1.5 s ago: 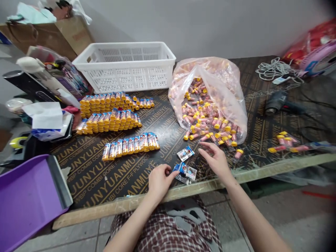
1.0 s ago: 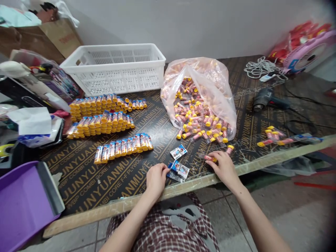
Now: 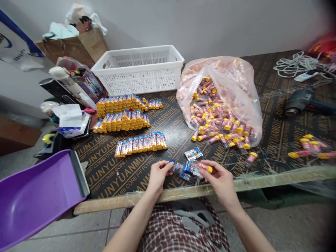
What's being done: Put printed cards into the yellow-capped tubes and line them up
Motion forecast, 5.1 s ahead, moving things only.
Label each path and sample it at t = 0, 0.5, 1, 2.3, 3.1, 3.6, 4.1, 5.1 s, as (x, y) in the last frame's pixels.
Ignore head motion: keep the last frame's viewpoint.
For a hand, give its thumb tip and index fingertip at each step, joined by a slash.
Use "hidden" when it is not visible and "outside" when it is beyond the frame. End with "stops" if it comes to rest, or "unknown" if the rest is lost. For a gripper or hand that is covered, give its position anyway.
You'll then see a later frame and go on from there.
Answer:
pink tube with yellow cap: (205, 167) (183, 167) (175, 171) (181, 181) (147, 138) hidden hidden hidden
blue printed clear sleeve: (176, 166) (165, 161) (168, 162) (180, 176) (147, 136) hidden hidden hidden
pink tube with yellow cap: hidden hidden hidden hidden hidden (196, 136) (194, 156) (186, 164)
blue printed clear sleeve: hidden hidden hidden hidden hidden (188, 169) (186, 169) (168, 160)
left hand: (175, 162)/(174, 165) (160, 155)/(159, 161) (169, 159)/(166, 155) (184, 173)/(183, 174) (153, 135)/(145, 133) (185, 171)/(179, 172) (182, 170)/(183, 174) (164, 155)/(163, 160)
right hand: (200, 169)/(201, 163) (189, 177)/(186, 168) (185, 181)/(178, 170) (188, 191)/(180, 163) (172, 139)/(170, 131) (190, 136)/(194, 131) (195, 156)/(191, 145) (192, 176)/(188, 166)

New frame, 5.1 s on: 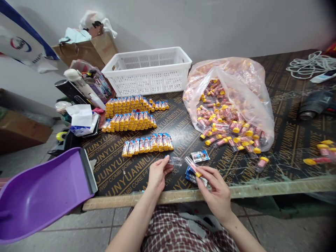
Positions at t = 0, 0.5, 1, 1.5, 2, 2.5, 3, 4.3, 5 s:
pink tube with yellow cap: (193, 167) (184, 171) (187, 179) (189, 181) (188, 182) (146, 141) hidden hidden hidden
blue printed clear sleeve: (175, 162) (174, 162) (185, 172) (187, 176) (186, 176) (145, 139) hidden hidden hidden
pink tube with yellow cap: hidden hidden hidden hidden hidden hidden (212, 141) (207, 164) (192, 165)
blue printed clear sleeve: hidden hidden hidden hidden hidden hidden (196, 170) (183, 165) (174, 160)
left hand: (171, 157)/(170, 161) (174, 158)/(172, 154) (188, 169)/(189, 173) (192, 174)/(191, 175) (190, 174)/(190, 176) (153, 138)/(146, 137) (186, 164)/(182, 167) (182, 168)/(174, 163) (170, 157)/(169, 162)
right hand: (200, 179)/(196, 168) (196, 181)/(186, 175) (192, 186)/(190, 160) (194, 191)/(188, 164) (193, 191)/(188, 164) (191, 172)/(196, 149) (213, 144)/(206, 139) (205, 164)/(207, 160) (200, 176)/(198, 169)

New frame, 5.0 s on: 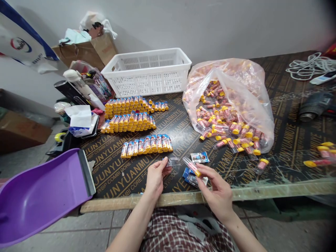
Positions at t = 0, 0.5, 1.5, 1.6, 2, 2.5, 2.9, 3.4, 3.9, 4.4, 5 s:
pink tube with yellow cap: (192, 167) (181, 173) (190, 184) (190, 184) (188, 182) (178, 174) (173, 170) (142, 144) hidden hidden hidden
blue printed clear sleeve: (173, 162) (171, 162) (188, 178) (188, 178) (186, 176) (176, 169) (171, 164) (141, 141) hidden hidden hidden
pink tube with yellow cap: hidden hidden hidden hidden hidden hidden hidden (206, 133) (206, 154) (204, 181) (197, 169)
blue printed clear sleeve: hidden hidden hidden hidden hidden hidden hidden hidden (194, 170) (189, 174) (176, 164)
left hand: (169, 158)/(168, 163) (174, 161)/(170, 154) (194, 179)/(193, 182) (193, 179)/(193, 183) (193, 177)/(192, 181) (180, 169)/(181, 173) (175, 164)/(176, 169) (146, 137)/(139, 137) (192, 174)/(187, 176) (184, 174)/(183, 177) (177, 163)/(175, 164)
right hand: (199, 179)/(197, 171) (193, 182)/(187, 180) (195, 194)/(188, 167) (195, 194)/(188, 166) (193, 193)/(188, 165) (180, 182)/(178, 157) (174, 178)/(172, 152) (206, 136)/(200, 137) (209, 157)/(205, 150) (208, 184)/(205, 180) (205, 179)/(202, 171)

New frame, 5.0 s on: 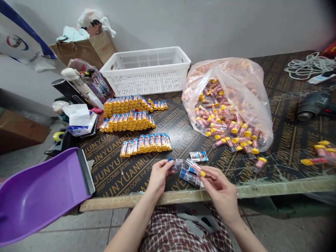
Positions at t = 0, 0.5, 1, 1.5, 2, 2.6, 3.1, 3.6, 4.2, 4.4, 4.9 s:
pink tube with yellow cap: (196, 167) (189, 171) (187, 173) (181, 176) (187, 187) (188, 188) (160, 167) (137, 142) hidden hidden hidden
blue printed clear sleeve: (175, 163) (174, 164) (171, 164) (175, 170) (185, 179) (186, 180) (159, 162) (135, 140) hidden hidden hidden
pink tube with yellow cap: hidden hidden hidden hidden hidden hidden hidden (224, 145) (207, 169) (200, 175) (198, 169)
blue printed clear sleeve: hidden hidden hidden hidden hidden hidden (190, 177) (190, 177) (192, 177) (188, 174) (180, 168)
left hand: (176, 162)/(174, 163) (169, 157)/(169, 163) (165, 156)/(167, 163) (171, 160)/(171, 164) (191, 179)/(189, 176) (192, 182)/(189, 178) (165, 160)/(160, 159) (140, 137)/(133, 137) (183, 175)/(181, 177) (181, 173)/(181, 177) (177, 166)/(170, 166)
right hand: (203, 177)/(201, 170) (198, 184)/(193, 174) (197, 185)/(191, 176) (193, 188)/(184, 179) (193, 195)/(187, 167) (193, 197)/(188, 169) (199, 168)/(205, 145) (220, 147)/(218, 144) (202, 168)/(203, 167) (196, 176)/(195, 176) (204, 176)/(199, 168)

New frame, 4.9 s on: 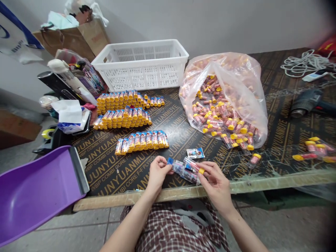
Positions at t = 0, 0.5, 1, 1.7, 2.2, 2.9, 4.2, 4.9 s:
pink tube with yellow cap: (194, 166) (190, 166) (181, 170) (181, 175) (186, 184) (184, 183) hidden hidden
blue printed clear sleeve: (176, 166) (171, 160) (168, 160) (178, 168) (184, 177) (181, 176) hidden hidden
pink tube with yellow cap: hidden hidden hidden hidden hidden hidden (231, 140) (228, 148)
blue printed clear sleeve: hidden hidden hidden hidden hidden hidden (190, 176) (179, 168)
left hand: (174, 164)/(166, 163) (166, 156)/(167, 160) (165, 154)/(168, 159) (185, 173)/(183, 171) (188, 177)/(188, 183) (189, 177)/(188, 183) (180, 171)/(178, 176) (178, 165)/(174, 167)
right hand: (200, 173)/(196, 165) (197, 178)/(194, 168) (191, 181)/(185, 172) (189, 181)/(190, 162) (191, 192)/(186, 164) (189, 191)/(187, 163) (220, 153)/(217, 146) (222, 150)/(224, 136)

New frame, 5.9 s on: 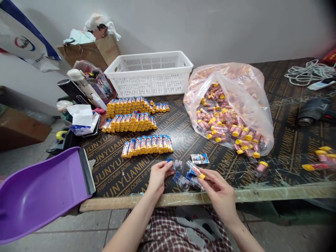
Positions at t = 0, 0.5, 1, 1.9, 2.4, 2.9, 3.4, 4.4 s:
pink tube with yellow cap: (196, 170) (187, 175) (185, 178) (190, 183) (126, 149) hidden hidden hidden
blue printed clear sleeve: (175, 165) (175, 165) (182, 171) (188, 178) (126, 145) hidden hidden hidden
pink tube with yellow cap: (261, 167) (261, 167) (261, 167) (261, 167) (261, 167) (261, 167) (263, 166) (186, 167)
blue printed clear sleeve: (181, 181) (181, 181) (181, 181) (181, 181) (181, 181) (181, 181) (176, 174) (166, 164)
left hand: (174, 162)/(173, 163) (169, 157)/(170, 163) (187, 170)/(187, 173) (192, 176)/(192, 177) (133, 143)/(128, 147) (135, 146)/(133, 148) (170, 171)/(168, 173) (162, 158)/(162, 165)
right hand: (202, 180)/(198, 170) (195, 185)/(189, 175) (192, 183)/(193, 161) (195, 194)/(189, 165) (220, 166)/(221, 155) (243, 164)/(242, 159) (256, 168)/(261, 162) (191, 177)/(191, 171)

